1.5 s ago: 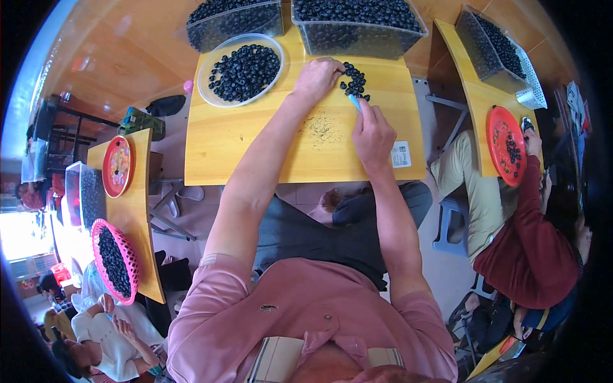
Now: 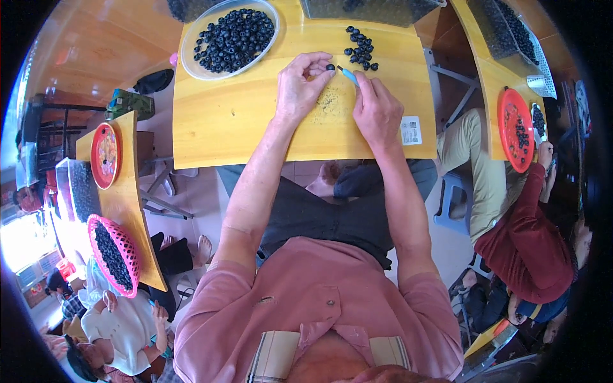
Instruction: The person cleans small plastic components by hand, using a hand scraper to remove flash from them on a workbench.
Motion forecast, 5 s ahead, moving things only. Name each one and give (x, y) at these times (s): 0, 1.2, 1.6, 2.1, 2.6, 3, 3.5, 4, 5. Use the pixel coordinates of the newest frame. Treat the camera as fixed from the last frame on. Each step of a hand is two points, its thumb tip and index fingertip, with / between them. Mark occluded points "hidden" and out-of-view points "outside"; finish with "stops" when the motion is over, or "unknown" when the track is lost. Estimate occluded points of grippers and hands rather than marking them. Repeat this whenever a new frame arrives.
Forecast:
light blue hand scraper: (350, 76) (349, 72) (360, 72) (370, 70) (370, 70) (371, 70) (371, 71) (359, 74) (347, 77)
small black plastic component: hidden hidden hidden hidden hidden hidden (340, 56) (337, 69) (336, 70)
left hand: (331, 73)/(326, 57) (328, 70)/(323, 54) (251, 32)/(249, 20) (348, 49)/(344, 45) (344, 52)/(339, 47) (339, 55)/(331, 46) (343, 63)/(339, 54) (339, 73)/(333, 57) (339, 75)/(334, 59)
right hand: (361, 88)/(358, 74) (363, 89)/(359, 74) (366, 84)/(365, 70) (374, 80)/(375, 66) (373, 80)/(374, 67) (373, 80)/(374, 66) (373, 80)/(374, 67) (367, 85)/(364, 72) (361, 90)/(355, 73)

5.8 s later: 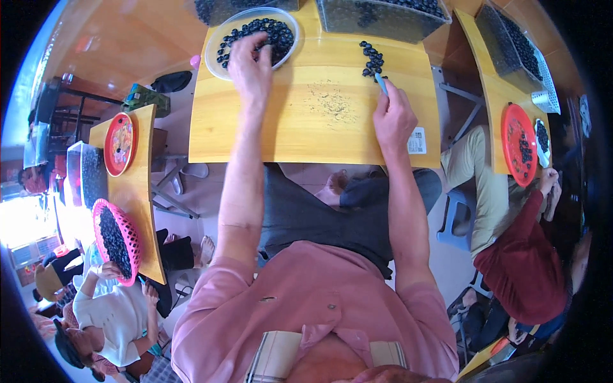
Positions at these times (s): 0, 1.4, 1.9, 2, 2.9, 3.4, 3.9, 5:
light blue hand scraper: (381, 83) (362, 89) (359, 89) (359, 90) (382, 84) (386, 83) (385, 84) (360, 90)
small black plastic component: hidden hidden hidden hidden hidden hidden (347, 60) (344, 80)
left hand: (275, 46)/(270, 35) (346, 84)/(342, 74) (350, 87)/(346, 70) (351, 87)/(346, 70) (302, 38)/(307, 27) (352, 61)/(370, 49) (344, 62)/(350, 54) (346, 86)/(343, 72)
right hand: (384, 93)/(384, 82) (372, 101)/(370, 87) (371, 101)/(368, 87) (371, 102)/(368, 87) (384, 93)/(386, 82) (386, 91)/(388, 81) (386, 92)/(388, 82) (371, 102)/(367, 87)

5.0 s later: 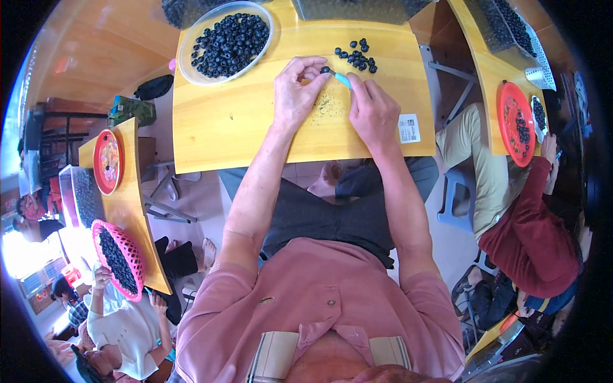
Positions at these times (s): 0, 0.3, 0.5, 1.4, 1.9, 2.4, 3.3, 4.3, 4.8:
light blue hand scraper: (343, 79) (341, 80) (341, 79) (341, 79) (350, 73) (367, 69) (366, 70) (345, 75) (349, 71)
small black plastic component: (325, 70) (328, 72) (328, 73) (330, 73) (297, 56) hidden hidden hidden hidden
small black plastic component: hidden hidden hidden hidden hidden (337, 50) (329, 53) (334, 68) (324, 61)
left hand: (328, 76)/(322, 61) (329, 77)/(324, 61) (330, 78)/(325, 61) (331, 78)/(324, 61) (301, 62)/(295, 53) (328, 52)/(327, 36) (329, 56)/(332, 48) (336, 74)/(331, 57) (326, 65)/(322, 53)
right hand: (356, 90)/(350, 75) (355, 91)/(349, 76) (355, 91)/(350, 76) (355, 91)/(349, 75) (362, 87)/(359, 73) (370, 79)/(371, 66) (368, 78)/(370, 67) (358, 88)/(353, 72) (362, 88)/(360, 74)

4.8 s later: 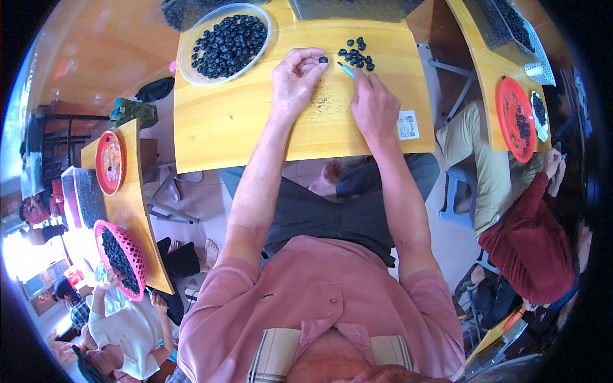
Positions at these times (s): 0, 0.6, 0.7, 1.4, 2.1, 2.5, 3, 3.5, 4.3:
small black plastic component: (342, 53) (342, 53) (342, 53) (343, 56) (326, 67) (331, 70) (330, 69) (286, 47) hidden
left hand: (325, 64)/(321, 53) (286, 42)/(287, 31) (323, 50)/(325, 39) (340, 58)/(345, 54) (329, 72)/(321, 58) (330, 75)/(325, 59) (330, 74)/(324, 59) (289, 50)/(284, 41) (351, 44)/(349, 36)

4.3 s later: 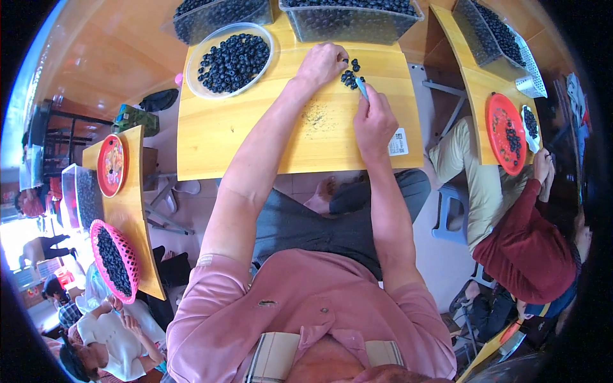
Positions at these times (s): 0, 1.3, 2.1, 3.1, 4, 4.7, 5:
light blue hand scraper: hidden (360, 88) (339, 93) (337, 92) (368, 88) (356, 89) (338, 92)
small black plastic component: (345, 60) hidden (318, 86) (320, 87) hidden hidden hidden
small black plastic component: hidden hidden hidden hidden (345, 74) (325, 81) (324, 84)
left hand: (345, 65)/(343, 56) (324, 57)/(326, 50) (321, 91)/(316, 78) (322, 92)/(317, 78) (341, 76)/(343, 67) (327, 86)/(322, 77) (326, 89)/(320, 77)

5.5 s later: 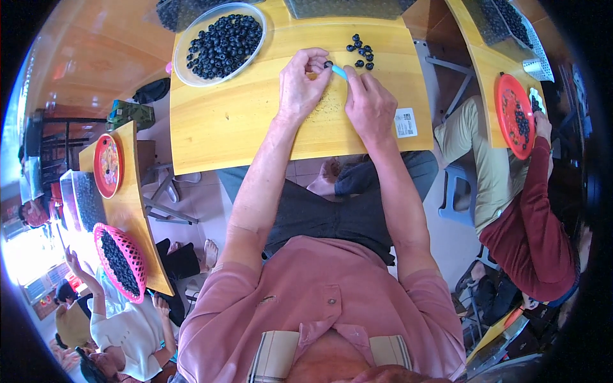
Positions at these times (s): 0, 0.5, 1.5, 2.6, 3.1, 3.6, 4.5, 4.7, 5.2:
light blue hand scraper: (339, 72) (342, 72) (355, 72) (389, 73) (387, 76) (375, 71) (326, 101) (325, 102) (331, 91)
small black plastic component: (328, 64) (330, 64) (219, 74) hidden hidden hidden hidden hidden hidden
small black plastic component: hidden hidden hidden (350, 49) (347, 50) (309, 83) (311, 98) stops
left hand: (329, 70)/(322, 53) (329, 71)/(323, 55) (221, 78)/(216, 72) (259, 94)/(258, 109) (349, 56)/(345, 44) (313, 88)/(310, 79) (316, 103)/(308, 85) (316, 103)/(309, 85) (314, 102)/(305, 89)
right hand: (353, 84)/(349, 69) (354, 84)/(350, 68) (363, 80)/(360, 69) (383, 78)/(385, 67) (384, 78)/(386, 67) (376, 78)/(375, 67) (342, 108)/(333, 95) (342, 110)/(333, 97) (348, 103)/(341, 87)

